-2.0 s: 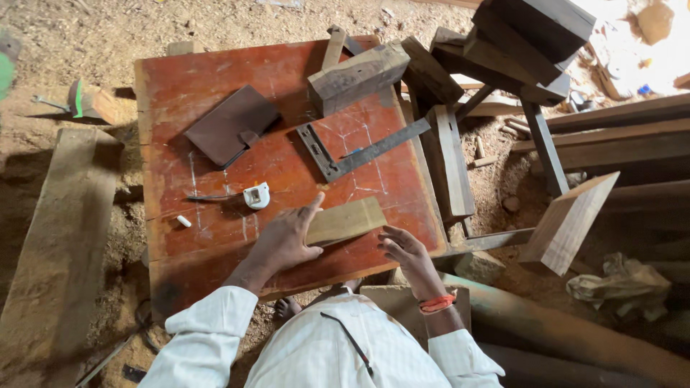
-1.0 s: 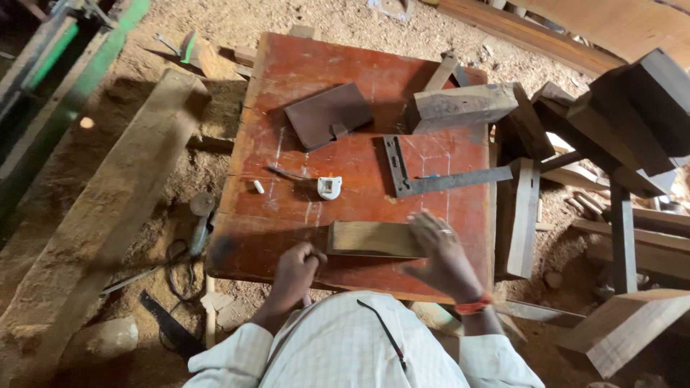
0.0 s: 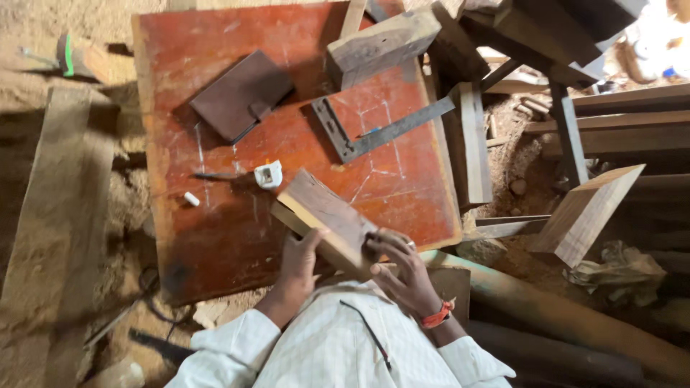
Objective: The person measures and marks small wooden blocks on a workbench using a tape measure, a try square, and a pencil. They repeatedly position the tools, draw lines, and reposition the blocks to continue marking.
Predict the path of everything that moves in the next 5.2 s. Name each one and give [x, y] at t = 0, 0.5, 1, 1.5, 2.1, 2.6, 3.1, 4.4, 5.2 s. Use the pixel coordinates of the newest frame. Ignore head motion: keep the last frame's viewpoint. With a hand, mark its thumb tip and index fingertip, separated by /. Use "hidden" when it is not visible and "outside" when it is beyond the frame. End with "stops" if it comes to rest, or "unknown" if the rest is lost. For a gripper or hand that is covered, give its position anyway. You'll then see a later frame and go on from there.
two-tone wooden block: [328, 222] [311, 225] [325, 235] [319, 214] [339, 204] [338, 215] [331, 205] [348, 209] [343, 247]
short blue pencil: [370, 133] [370, 133] [380, 142] [393, 193] [395, 208] [379, 222] [386, 216] [409, 210] [407, 222]
left hand: [324, 230]/[318, 216] [321, 242]/[308, 194] [332, 263]/[313, 214] [322, 239]/[324, 212] [324, 215]/[316, 198] [329, 227]/[330, 219] [340, 226]/[317, 220] [313, 225]/[316, 186] [302, 259]/[313, 245]
right hand: [372, 267]/[373, 242] [393, 157]/[387, 151] [384, 144]/[381, 142] [397, 199]/[389, 196] [391, 219]/[385, 208] [367, 235]/[364, 220] [348, 262]/[378, 208] [396, 249]/[406, 211] [408, 228]/[405, 221]

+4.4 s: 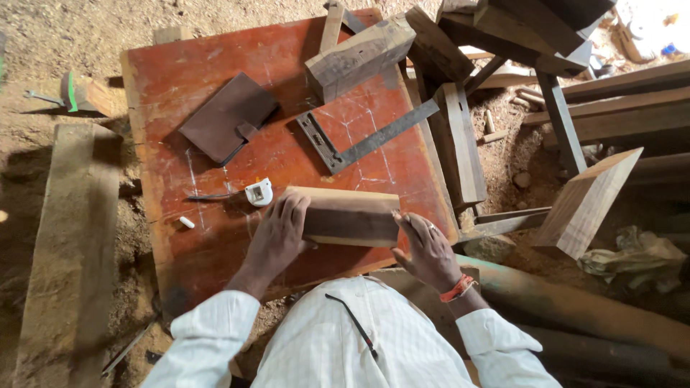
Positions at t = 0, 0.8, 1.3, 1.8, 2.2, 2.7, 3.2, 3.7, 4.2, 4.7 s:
two-tone wooden block: [343, 218] [338, 256] [335, 258] [337, 257] [339, 251] [347, 234] [340, 209] [348, 206] [350, 206] [353, 233]
short blue pencil: [399, 216] [403, 227] [334, 242] [378, 253] [404, 222] [404, 215] [398, 187] [401, 193] [404, 198] [407, 205]
left hand: [307, 236]/[307, 198] [299, 271]/[308, 257] [315, 286]/[310, 264] [309, 279]/[310, 263] [301, 268]/[310, 250] [308, 250]/[317, 204] [314, 205]/[307, 197] [288, 196]/[299, 190] [289, 198]/[298, 191] [294, 209]/[300, 216]
right hand: [393, 254]/[399, 215] [402, 233]/[398, 226] [337, 244]/[336, 243] [381, 258]/[378, 254] [410, 231]/[400, 228] [379, 260]/[398, 211] [382, 194]/[393, 181] [396, 188]/[394, 185] [398, 188]/[396, 183] [403, 223]/[399, 197]

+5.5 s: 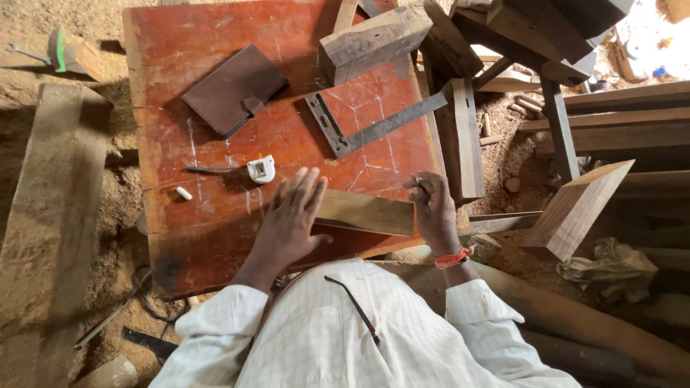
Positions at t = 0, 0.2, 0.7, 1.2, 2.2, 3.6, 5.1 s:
two-tone wooden block: [356, 212] [358, 221] [346, 244] [347, 241] [353, 190] [333, 212] [376, 214]
metal try square: [373, 131] [373, 131] [373, 131] [373, 131] [373, 131] [373, 131] [414, 136]
short blue pencil: [417, 182] [403, 196] [334, 219] [374, 232] [394, 172] [399, 207] hidden
left hand: [327, 230]/[320, 177] [317, 221]/[331, 191] [315, 253]/[318, 238] [315, 249]/[320, 235] [353, 249]/[360, 225] [293, 196]/[292, 180] [384, 144]/[384, 142]
right hand: [419, 189]/[416, 182] [404, 197]/[400, 191] [334, 223]/[333, 219] [379, 227]/[376, 225] [368, 214]/[382, 181] [400, 211]/[396, 201] [398, 149]/[398, 142]

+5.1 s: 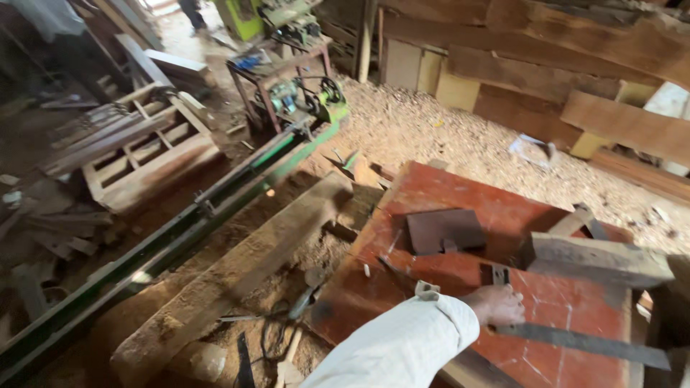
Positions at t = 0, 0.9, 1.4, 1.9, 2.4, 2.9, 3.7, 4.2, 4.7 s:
two-tone wooden block: [474, 373] [464, 359] [459, 344] [457, 326] stops
metal try square: [544, 334] [469, 301] [433, 314] [472, 338] [501, 346] [502, 344] [501, 339] stops
short blue pencil: hidden hidden hidden outside outside [515, 383] [503, 363] [501, 361] [501, 366]
left hand: [510, 321]/[510, 320] [426, 342]/[443, 317] [393, 380]/[414, 345] [418, 385]/[452, 371] outside/[480, 382] outside/[482, 383] outside/[481, 385] stops
right hand: [527, 327]/[529, 320] outside/[506, 360] outside/[496, 383] outside outside outside/[517, 377] [507, 373]/[508, 365] [507, 372]/[504, 364] [504, 379]/[504, 367]

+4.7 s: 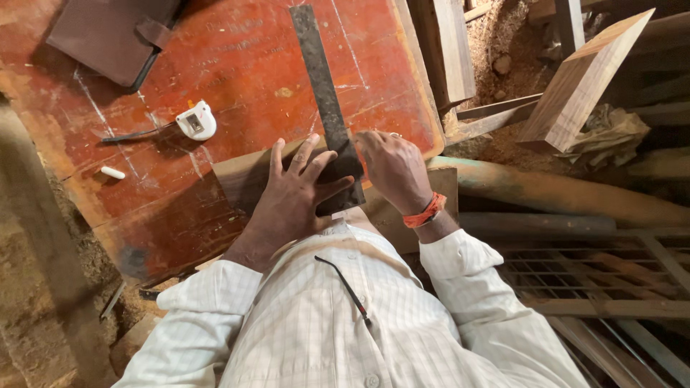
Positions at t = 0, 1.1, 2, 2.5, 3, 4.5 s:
two-tone wooden block: [282, 176] [282, 176] [302, 167] [304, 173] [289, 159] [296, 154]
metal try square: [334, 129] [335, 134] [361, 150] [395, 139] [333, 118] [340, 105]
short blue pencil: [357, 140] [354, 142] hidden hidden hidden [377, 129]
left hand: [347, 220]/[351, 185] [345, 221]/[350, 184] [332, 192]/[326, 140] [310, 187]/[308, 140] [329, 208]/[332, 144] [341, 181]/[351, 134]
right hand: [366, 150]/[360, 138] [360, 149]/[357, 139] [387, 201]/[375, 198] [398, 214]/[385, 207] [343, 193]/[330, 191] [365, 130]/[368, 119]

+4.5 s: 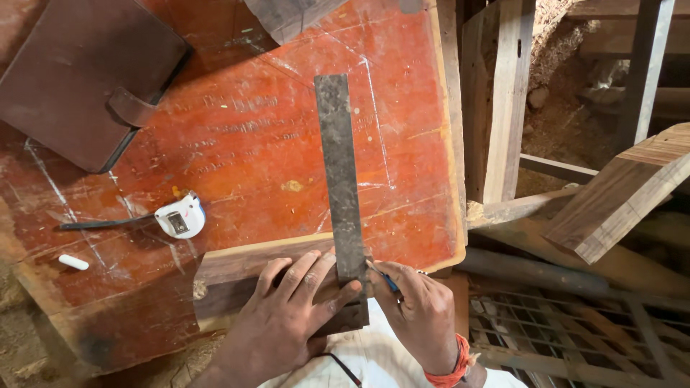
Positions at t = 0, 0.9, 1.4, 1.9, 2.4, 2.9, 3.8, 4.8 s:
metal try square: [347, 232] [350, 233] [347, 258] [349, 296] [367, 328] [490, 357] [421, 196] [399, 259]
white tape measure: [180, 218] [180, 218] [180, 218] [180, 218] [180, 218] [180, 218] [183, 227] [221, 363]
short blue pencil: [388, 282] [377, 283] [374, 281] [372, 279] [418, 324] [432, 279] [453, 207] hidden
left hand: [334, 339]/[355, 285] [337, 337]/[359, 278] [332, 339]/[358, 288] [333, 346]/[359, 298] [342, 346]/[349, 317] [373, 365]/[386, 334] [197, 234]/[172, 198] [253, 360]/[241, 326]
right hand: [373, 277]/[379, 266] [377, 290]/[381, 279] [387, 325]/[395, 321] [380, 299]/[381, 283] [413, 343]/[403, 325] [451, 333]/[446, 306] [427, 225]/[441, 205] [341, 330]/[342, 319]

